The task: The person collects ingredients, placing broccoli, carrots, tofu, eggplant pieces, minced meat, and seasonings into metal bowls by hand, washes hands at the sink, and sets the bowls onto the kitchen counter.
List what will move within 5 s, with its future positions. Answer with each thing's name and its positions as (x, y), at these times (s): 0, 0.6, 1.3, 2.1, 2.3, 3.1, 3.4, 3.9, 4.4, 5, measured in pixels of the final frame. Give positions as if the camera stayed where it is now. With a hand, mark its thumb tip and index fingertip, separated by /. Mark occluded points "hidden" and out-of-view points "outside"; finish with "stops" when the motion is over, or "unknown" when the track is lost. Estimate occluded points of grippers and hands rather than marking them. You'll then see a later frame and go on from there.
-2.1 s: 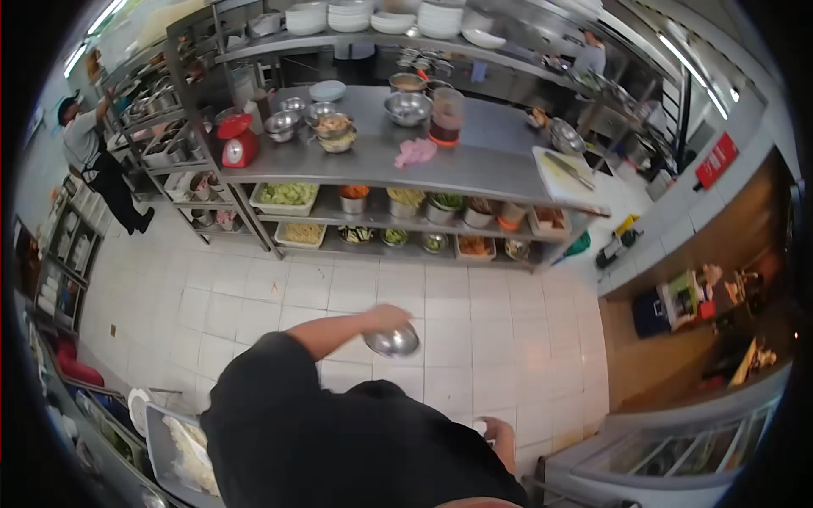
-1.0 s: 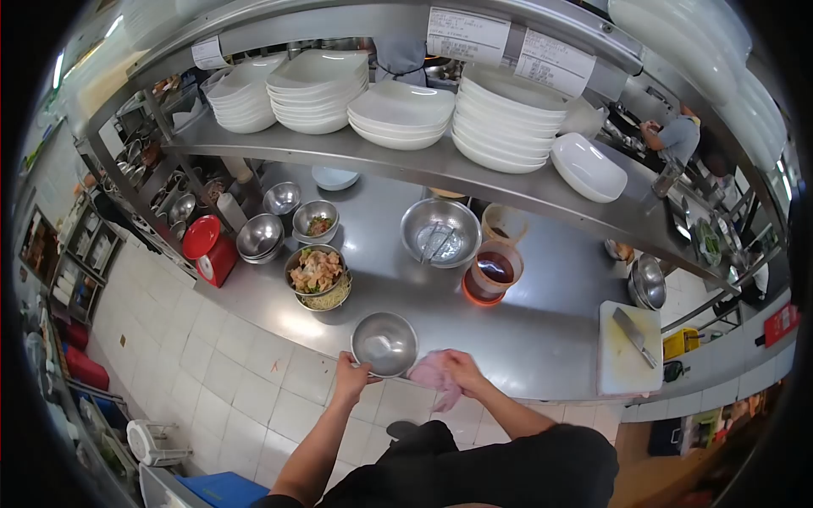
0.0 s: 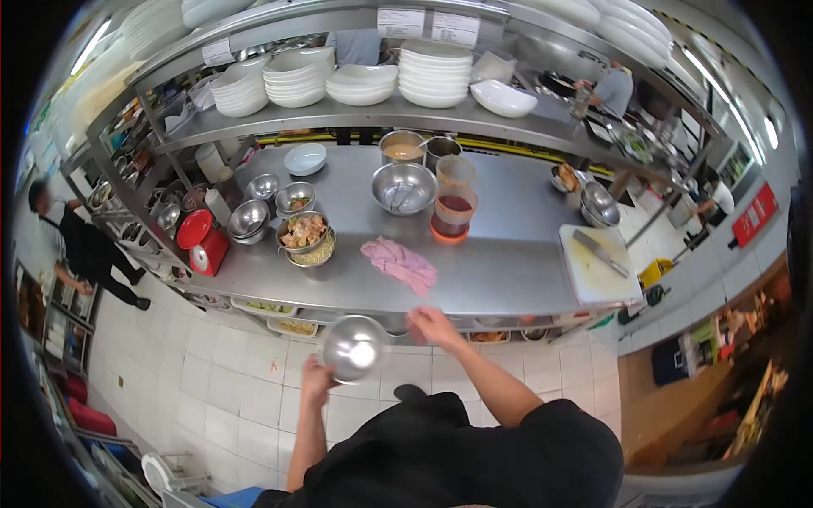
steel mixing bowl: (354, 349) hidden outside outside outside hidden hidden hidden hidden hidden
left hand: (334, 365)/(328, 361) (427, 439)/(426, 436) outside outside outside unknown

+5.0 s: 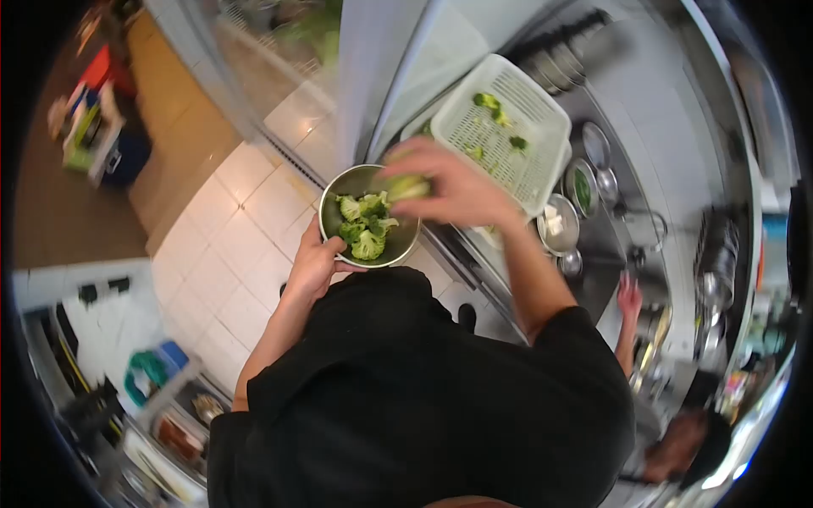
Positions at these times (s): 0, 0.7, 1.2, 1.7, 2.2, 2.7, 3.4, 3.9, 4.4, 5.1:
steel mixing bowl: (368, 217) (185, 217) (75, 202) (150, 151) (129, 107) (117, 109) (152, 115) (229, 115) (249, 108) (259, 113)
glass refrigerator door: (286, 70) (286, 70) (286, 70) (286, 70) (250, 26) (252, 23) (219, 353) (284, 320) stops
handful of broccoli florets: (363, 226) (159, 222) (73, 201) (131, 144) (106, 100) (99, 102) (136, 108) (222, 106) (243, 97) (249, 98)
left hand: (345, 243)/(343, 207) (163, 228)/(170, 208) (63, 214)/(70, 205) (132, 160)/(141, 145) (117, 116)/(127, 101) (106, 118)/(114, 107) (142, 115)/(154, 108) (211, 113)/(225, 105) (232, 108)/(245, 99) (241, 112)/(256, 104)
right hand: (411, 203)/(395, 169) (244, 195)/(251, 188) (471, 114)/(475, 115) (268, 90)/(283, 79) (196, 13)/(204, 7) (188, 15)/(197, 9) (135, 272)/(153, 291) (288, 130)/(299, 125) (337, 115)/(346, 113) (281, 106)/(281, 105)

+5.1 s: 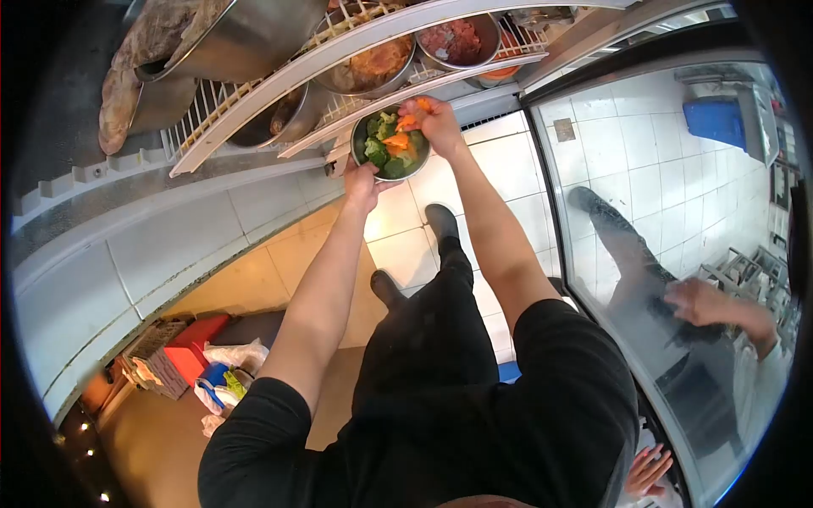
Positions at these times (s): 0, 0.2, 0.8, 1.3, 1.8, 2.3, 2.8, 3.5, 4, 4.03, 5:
steel mixing bowl: (390, 144) (392, 140) (395, 164) (449, 333) (527, 405) (616, 384) (660, 304) (706, 220) (700, 223) (704, 214) (782, 258)
handful of broccoli florets: (382, 146) (384, 144) (389, 166) (446, 329) (524, 402) (616, 382) (662, 302) (705, 220) (699, 226) (704, 217) (782, 256)
handful of carrot slices: (405, 130) (404, 139) (407, 165) (448, 341) (519, 409) (609, 389) (657, 309) (705, 225) (701, 226) (705, 217) (781, 258)
left hand: (377, 169)/(370, 144) (378, 167)/(370, 141) (381, 190)/(370, 164) (427, 343)/(437, 318) (523, 402)/(537, 391) (615, 381)/(623, 372) (664, 298)/(663, 291) (704, 234)/(701, 217) (703, 235)/(694, 226) (707, 225)/(700, 215) (784, 250)/(783, 253)
right hand: (410, 104)/(404, 105) (419, 81)/(413, 76) (425, 95)/(426, 94) (459, 365)/(454, 356) (537, 418)/(547, 410) (626, 411)/(632, 403) (683, 307)/(681, 306) (742, 207)/(737, 200) (728, 230)/(728, 234) (729, 228)/(728, 232) unknown

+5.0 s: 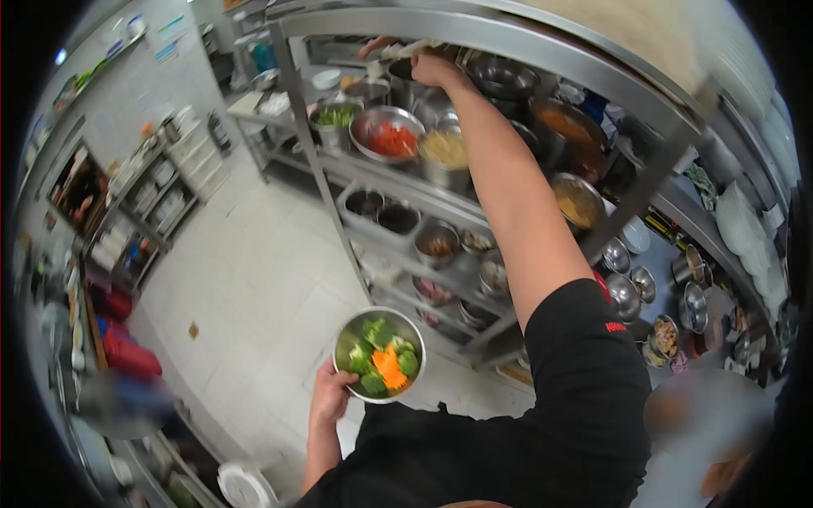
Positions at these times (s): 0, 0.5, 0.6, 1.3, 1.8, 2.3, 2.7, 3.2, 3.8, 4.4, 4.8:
steel mixing bowl: (379, 354) (316, 191) (311, 172) (328, 217) (526, 386) (656, 391) (713, 390) (712, 347) (715, 339) (719, 330) (719, 330)
pink cloth: (669, 377) (669, 377) (669, 377) (669, 377) (669, 377) (669, 377) (669, 377) (669, 377) (651, 387) (686, 383) (647, 395)
empty steel bowl: hidden hidden hidden hidden (617, 298) (617, 298) (617, 298) (617, 298) (617, 298) (605, 292) (595, 362)
handful of broccoli florets: (371, 356) (308, 188) (303, 170) (304, 215) (522, 376) (656, 389) (712, 392) (712, 348) (716, 340) (720, 332) (720, 332)
handful of carrot slices: (389, 368) (313, 201) (307, 181) (311, 237) (510, 397) (649, 392) (709, 387) (709, 345) (713, 336) (718, 327) (718, 327)
handful of dark mushroom pieces: hidden hidden hidden (319, 206) (515, 384) (649, 389) (709, 391) hidden hidden hidden hidden
left hand: (354, 374)/(354, 350) (294, 219)/(315, 203) (291, 200)/(315, 188) (308, 212)/(337, 209) (495, 358)/(514, 359) (611, 370)/(608, 370) (683, 382)/(682, 381) (695, 384)/(691, 382) (675, 333)/(671, 332) (613, 290)/(606, 288) (599, 363)/(589, 354)
right hand: (415, 70)/(412, 66) (441, 84)/(441, 76) (448, 81)/(449, 73) (311, 218)/(319, 207) (550, 408)/(553, 414) (647, 414)/(644, 419) (705, 406)/(702, 406) (709, 356)/(706, 355) (670, 390)/(668, 381) (696, 383)/(700, 375) (659, 411)/(656, 401)

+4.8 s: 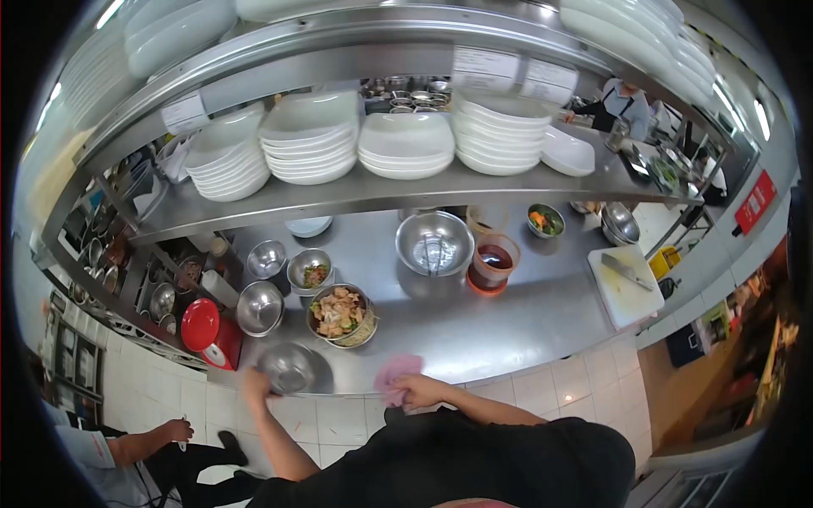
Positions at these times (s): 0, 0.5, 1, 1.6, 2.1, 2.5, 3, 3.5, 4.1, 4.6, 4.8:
pink cloth: (399, 378) (465, 384) (557, 328) (552, 327) (552, 327) (552, 327) (552, 327) (552, 327) (514, 301) (451, 385) (417, 423)
empty steel bowl: (287, 370) (467, 366) (480, 334) (495, 323) (495, 323) (495, 323) (495, 323) (495, 323) (495, 323) (414, 309) (324, 314)
small wet steel bowl: hidden (583, 231) (583, 231) (583, 251) (557, 406) hidden hidden hidden hidden hidden hidden
left hand: (262, 374)/(256, 368) (451, 370)/(447, 360) (500, 367)/(481, 363) (460, 472)/(443, 469) outside unknown
right hand: (408, 398)/(392, 388) (472, 387)/(466, 376) (562, 315)/(559, 307) (589, 265)/(587, 264) (580, 393)/(582, 394) outside outside outside (512, 316)/(514, 301) (416, 391)/(407, 387) (425, 411)/(412, 420)

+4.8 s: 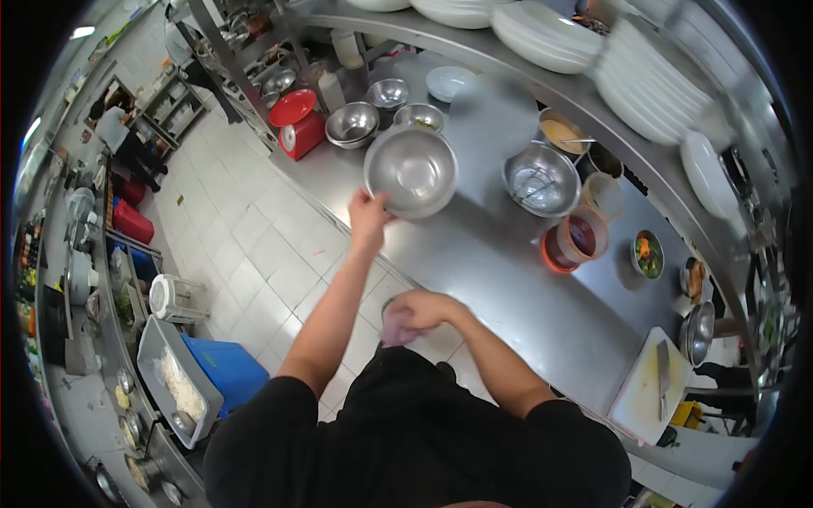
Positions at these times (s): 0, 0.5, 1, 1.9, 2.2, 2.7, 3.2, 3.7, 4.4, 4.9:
pink cloth: (398, 325) (504, 279) (541, 324) (556, 341) (556, 341) (556, 341) hidden hidden hidden hidden
empty steel bowl: (410, 171) (351, 124) (351, 124) hidden hidden hidden hidden hidden hidden hidden
small steel bowl: (387, 93) (386, 91) (383, 103) (442, 117) (552, 291) (440, 423) outside outside outside outside
left hand: (388, 191)/(381, 191) (375, 92)/(369, 102) (372, 97)/(372, 92) (465, 130)/(471, 120) (569, 313)/(572, 306) (411, 470)/(405, 462) outside outside outside outside
right hand: (411, 321)/(394, 317) (492, 264)/(495, 261) (533, 326)/(558, 319) (764, 379)/(767, 378) unknown

